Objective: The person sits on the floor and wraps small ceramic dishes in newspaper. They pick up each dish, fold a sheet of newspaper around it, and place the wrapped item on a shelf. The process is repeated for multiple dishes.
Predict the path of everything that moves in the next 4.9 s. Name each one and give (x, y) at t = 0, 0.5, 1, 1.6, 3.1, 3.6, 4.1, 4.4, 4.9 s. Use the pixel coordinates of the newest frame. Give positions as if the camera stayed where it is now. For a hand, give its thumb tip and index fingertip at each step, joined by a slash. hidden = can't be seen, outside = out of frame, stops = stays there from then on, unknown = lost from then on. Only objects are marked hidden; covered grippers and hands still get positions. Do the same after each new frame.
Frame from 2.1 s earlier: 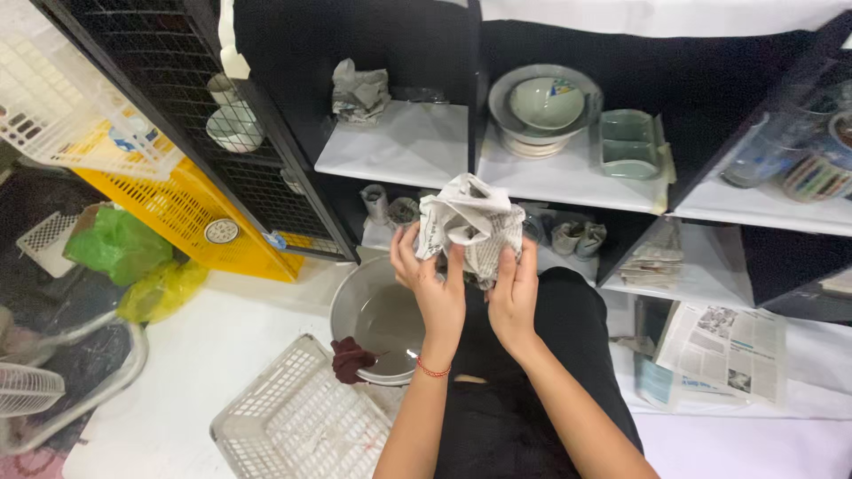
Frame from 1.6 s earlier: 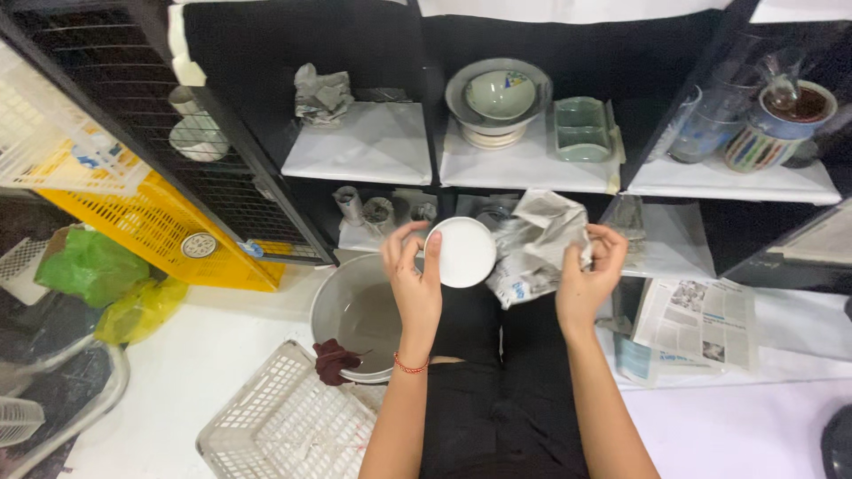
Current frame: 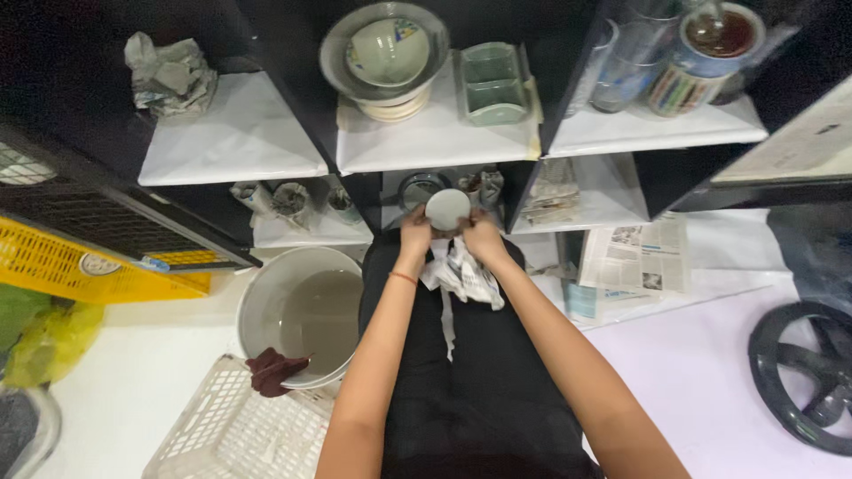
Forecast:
newspaper sheet with dense text: (462, 277) (437, 247) (435, 257) (471, 276) (472, 315) (468, 323) (459, 310) (446, 308) (418, 306)
small white ceramic dish: (447, 210) (422, 191) (424, 188) stops
left hand: (432, 213)/(438, 202) (417, 186)/(411, 192) (420, 197)/(409, 203) (446, 279)/(453, 239) (397, 302)/(374, 297) (389, 291)/(396, 292) (383, 284)/(363, 238) (364, 268)/(386, 266) (409, 315)/(429, 278)
right hand: (459, 218)/(457, 219) (432, 194)/(444, 196) (432, 194)/(452, 192) (543, 203)/(506, 201) (536, 284)/(536, 282) (550, 268)/(554, 294) (548, 294)/(548, 310) (550, 302)/(547, 317) (475, 334)/(511, 269)

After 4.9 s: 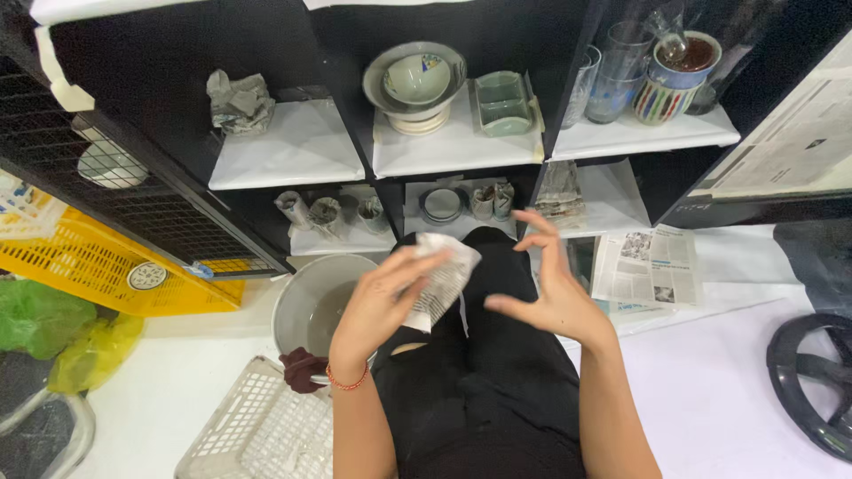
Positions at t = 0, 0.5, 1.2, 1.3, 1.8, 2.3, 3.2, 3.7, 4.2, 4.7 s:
newspaper sheet with dense text: (439, 277) (472, 271) (482, 251) (487, 248) (486, 254) (490, 262) (547, 273) (610, 238) (563, 185) (561, 181)
left hand: (431, 286)/(448, 252) (444, 278)/(395, 208) (440, 246)/(409, 208) (452, 252)/(409, 209) (474, 279)/(440, 223) (469, 278)/(457, 224) (527, 263)/(503, 226) (561, 226)/(549, 206) (561, 227)/(568, 190) (570, 206)/(558, 174)
right hand: (488, 304)/(517, 246) (496, 258)/(500, 245) (532, 254)/(550, 219) (536, 249)/(553, 226) (514, 288)/(515, 246) (525, 293)/(526, 254) (598, 246)/(601, 249) (638, 241)/(652, 243) (565, 187)/(586, 184) (581, 205)/(589, 181)

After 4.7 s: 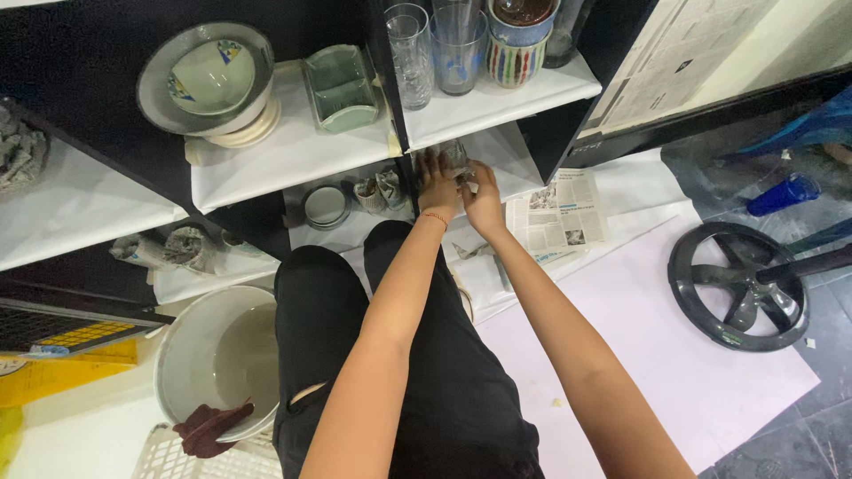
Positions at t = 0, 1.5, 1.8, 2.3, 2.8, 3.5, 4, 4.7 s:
newspaper sheet with dense text: (446, 160) (427, 189) stops
newspaper sheet with blue headline: (16, 149) (16, 149) outside (4, 135) outside (184, 314) (231, 317) (274, 297)
left hand: (462, 185)/(442, 152) outside outside outside outside (69, 367)/(83, 311) (158, 363)/(170, 316) (203, 328)/(222, 306)
right hand: (466, 187)/(469, 160) (134, 279)/(101, 272) (6, 243)/outside (59, 232)/(28, 221) outside (173, 327)/(183, 305) (211, 345)/(222, 298) (297, 296)/(298, 282)

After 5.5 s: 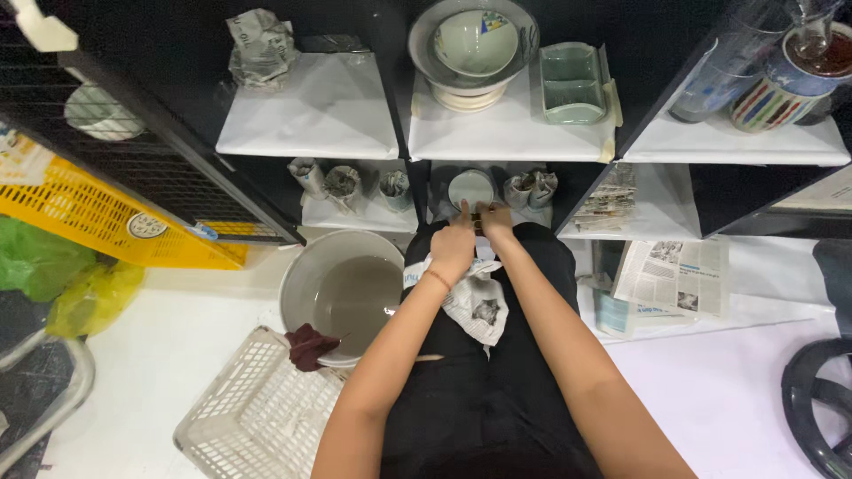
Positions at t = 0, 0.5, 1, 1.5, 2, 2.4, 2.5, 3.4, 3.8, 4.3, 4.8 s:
newspaper sheet with blue headline: (473, 301) (473, 301) (473, 301) (503, 299) (488, 317) (490, 295) (488, 296) (488, 355) (477, 347) (487, 342) (478, 316)
left hand: (466, 240)/(462, 199) (476, 235)/(472, 208) (470, 234)/(467, 212) (460, 244)/(464, 214) (433, 280)/(438, 238) (460, 289)/(443, 244) (461, 283)/(460, 269) (464, 328)/(461, 306) (454, 303)/(461, 290) (461, 311)/(457, 262) (452, 296)/(463, 276)
right hand: (476, 199)/(475, 208) (479, 194)/(476, 196) (493, 213)/(489, 218) (521, 290)/(544, 242) (532, 315)/(537, 269) (542, 286)/(537, 273) (548, 289)/(543, 271) (573, 346)/(598, 365) (580, 353)/(577, 362) (588, 352)/(568, 355) (524, 350)/(565, 320)

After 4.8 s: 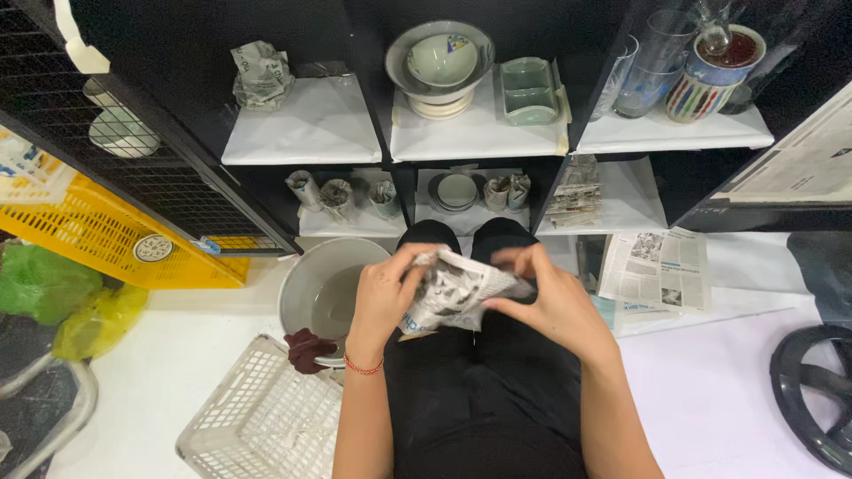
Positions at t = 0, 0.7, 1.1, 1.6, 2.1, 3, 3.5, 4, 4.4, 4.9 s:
newspaper sheet with blue headline: (455, 290) (462, 284) (488, 253) (453, 292) (460, 275) (492, 305) (491, 315) (516, 281) (572, 264) (599, 246)
left hand: (425, 263)/(434, 245) (427, 272)/(404, 215) (460, 285)/(463, 278) (420, 251)/(452, 242) (435, 271)/(452, 257) (456, 293)/(476, 280) (468, 296)/(480, 285) (475, 256)/(498, 252) (557, 249)/(558, 238) (571, 217)/(595, 205)
right hand: (487, 301)/(522, 275) (507, 253)/(513, 269) (510, 267)/(524, 245) (471, 310)/(464, 298) (483, 322)/(480, 310) (536, 282)/(524, 287) (533, 306)/(520, 293) (568, 286)/(550, 293) (595, 270)/(605, 243) (633, 259)/(620, 262)

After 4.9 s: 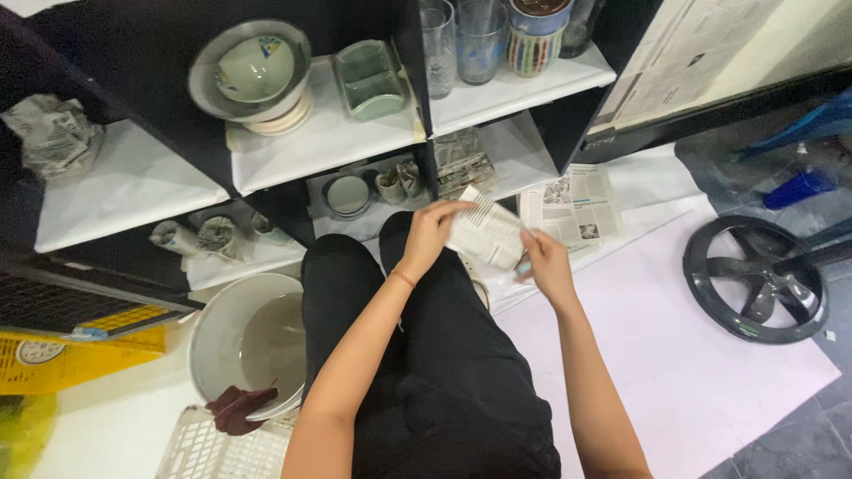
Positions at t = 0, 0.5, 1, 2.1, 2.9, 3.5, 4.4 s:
newspaper sheet with blue headline: (487, 232) (459, 156) (457, 154) (452, 176) stops
small newspaper-wrapped dish: (56, 134) (56, 134) (56, 134) (56, 134) (39, 129) (14, 111) (269, 273)
left hand: (451, 211)/(468, 195) (462, 218)/(453, 174) (473, 198)/(454, 162) (393, 239)/(389, 212) (71, 163)/(51, 148) (18, 137)/outside (263, 299)/(213, 264)
right hand: (523, 234)/(515, 239) (471, 158)/(479, 158) (470, 169)/(467, 167) (403, 238)/(393, 222) (106, 231)/(69, 214) (131, 217)/(96, 201) (286, 260)/(275, 233)

